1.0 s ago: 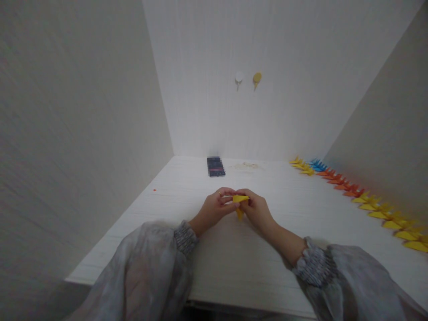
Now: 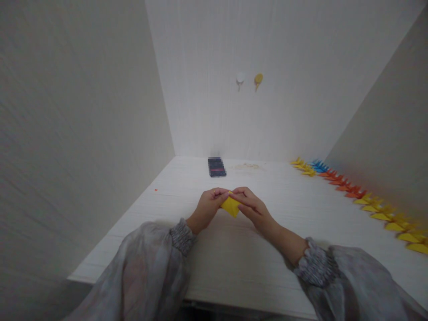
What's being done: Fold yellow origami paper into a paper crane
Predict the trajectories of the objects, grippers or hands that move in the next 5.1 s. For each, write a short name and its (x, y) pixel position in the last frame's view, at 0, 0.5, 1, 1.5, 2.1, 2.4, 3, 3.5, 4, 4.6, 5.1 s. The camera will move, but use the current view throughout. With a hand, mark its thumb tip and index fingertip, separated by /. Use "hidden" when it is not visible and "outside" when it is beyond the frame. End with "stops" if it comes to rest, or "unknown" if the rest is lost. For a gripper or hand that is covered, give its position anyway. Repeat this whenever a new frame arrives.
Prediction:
yellow origami paper: (231, 206) (233, 204) (232, 205) (233, 207) (231, 206) (229, 206) (235, 213) (236, 211) (232, 216) (221, 202) (228, 209)
left hand: (230, 193)/(232, 194) (232, 195)/(232, 194) (229, 194)/(230, 195) (233, 198)/(231, 194) (231, 197)/(218, 188) (228, 195)/(214, 187) (236, 207)/(224, 194) (236, 208)/(226, 195) (233, 202)/(231, 202) (219, 192)/(218, 193) (226, 196)/(225, 199)
right hand: (238, 205)/(228, 196) (236, 201)/(236, 197) (233, 201)/(236, 193) (236, 198)/(233, 201) (237, 198)/(233, 201) (238, 198)/(235, 202) (234, 202)/(235, 204) (237, 200)/(238, 202) (234, 204)/(235, 207) (239, 200)/(239, 204) (236, 202)/(235, 209)

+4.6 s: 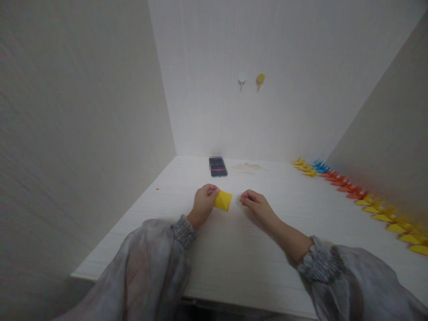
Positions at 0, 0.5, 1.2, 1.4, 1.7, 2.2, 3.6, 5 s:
yellow origami paper: (223, 201) (231, 208) (236, 207) (237, 205) (243, 198) (239, 207) (237, 195) (235, 195)
left hand: (221, 190)/(220, 192) (229, 195)/(227, 197) (235, 198)/(229, 191) (235, 198)/(228, 190) (233, 200)/(226, 192) (236, 201)/(233, 194) (234, 200)/(233, 190) (237, 203)/(232, 197)
right hand: (241, 198)/(241, 202) (238, 201)/(238, 208) (239, 198)/(238, 202) (241, 196)/(240, 201) (247, 192)/(246, 196) (239, 198)/(237, 198) (241, 201)/(238, 193) (239, 202)/(241, 199)

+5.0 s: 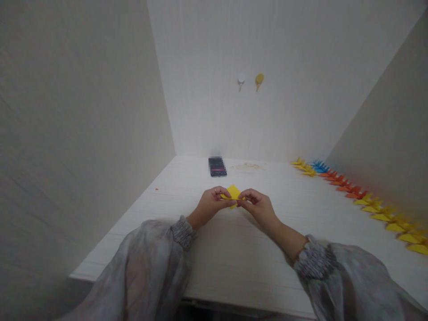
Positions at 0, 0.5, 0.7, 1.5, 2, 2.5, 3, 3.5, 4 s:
left hand: (235, 203)/(230, 197) (232, 199)/(227, 196) (232, 199)/(225, 197) (231, 195)/(224, 197) (230, 194)/(223, 196) (231, 195)/(224, 197) (230, 195)/(223, 197) (229, 193)/(222, 196) (230, 195)/(221, 190)

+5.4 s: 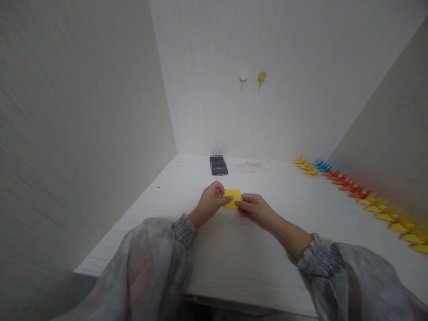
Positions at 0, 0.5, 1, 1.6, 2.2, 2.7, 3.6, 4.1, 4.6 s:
left hand: (234, 197)/(223, 192) (235, 206)/(226, 195) (231, 205)/(225, 193) (232, 200)/(223, 189) (231, 203)/(228, 192) (232, 201)/(232, 195) (231, 211)/(236, 198) (232, 214)/(238, 200) (235, 210)/(241, 197)
right hand: (236, 202)/(239, 208) (235, 205)/(241, 211) (239, 207)/(243, 211) (236, 205)/(241, 211) (241, 198)/(240, 194) (238, 209)/(236, 201) (240, 207)/(238, 206) (239, 206)/(239, 207) (240, 198)/(241, 202)

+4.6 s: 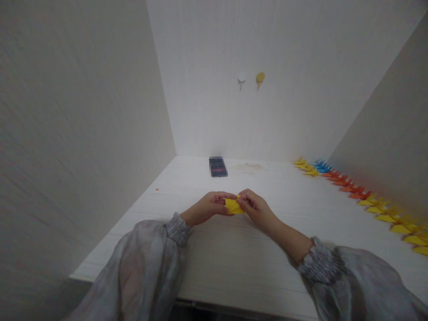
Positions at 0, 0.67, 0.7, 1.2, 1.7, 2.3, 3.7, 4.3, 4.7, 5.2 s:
left hand: (233, 212)/(239, 199) (235, 213)/(238, 198) (235, 212)/(238, 198) (235, 212)/(237, 198) (236, 213)/(233, 194) (236, 211)/(232, 196) (235, 210)/(225, 195) (236, 212)/(227, 197) (234, 216)/(228, 198) (233, 217)/(230, 199)
right hand: (238, 200)/(239, 204) (237, 200)/(240, 204) (237, 200)/(240, 204) (237, 200)/(241, 200) (239, 198)/(245, 194) (237, 197)/(244, 193) (237, 207)/(236, 213) (232, 208)/(230, 210) (236, 206)/(236, 210) (239, 205)/(238, 209)

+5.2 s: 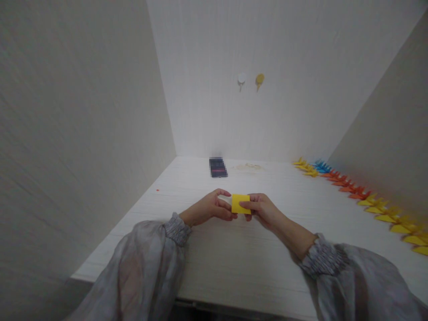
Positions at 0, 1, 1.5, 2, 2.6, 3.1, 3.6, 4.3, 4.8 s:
yellow origami paper: (241, 204) (240, 206) (237, 210) (235, 202) (232, 197) (232, 211) (232, 215) stops
left hand: (233, 215)/(230, 198) (232, 219)/(231, 200) (235, 213)/(233, 199) (234, 206)/(231, 194) (233, 202)/(226, 189) (232, 204)/(229, 201) (224, 208)/(228, 207) (227, 214)/(231, 216) (228, 214)/(231, 214)
right hand: (240, 203)/(238, 207) (239, 205)/(239, 208) (236, 208)/(234, 210) (236, 208)/(234, 211) (239, 197)/(243, 192) (235, 204)/(235, 206) (239, 209)/(233, 210) (240, 215)/(235, 219) (241, 213)/(233, 217)

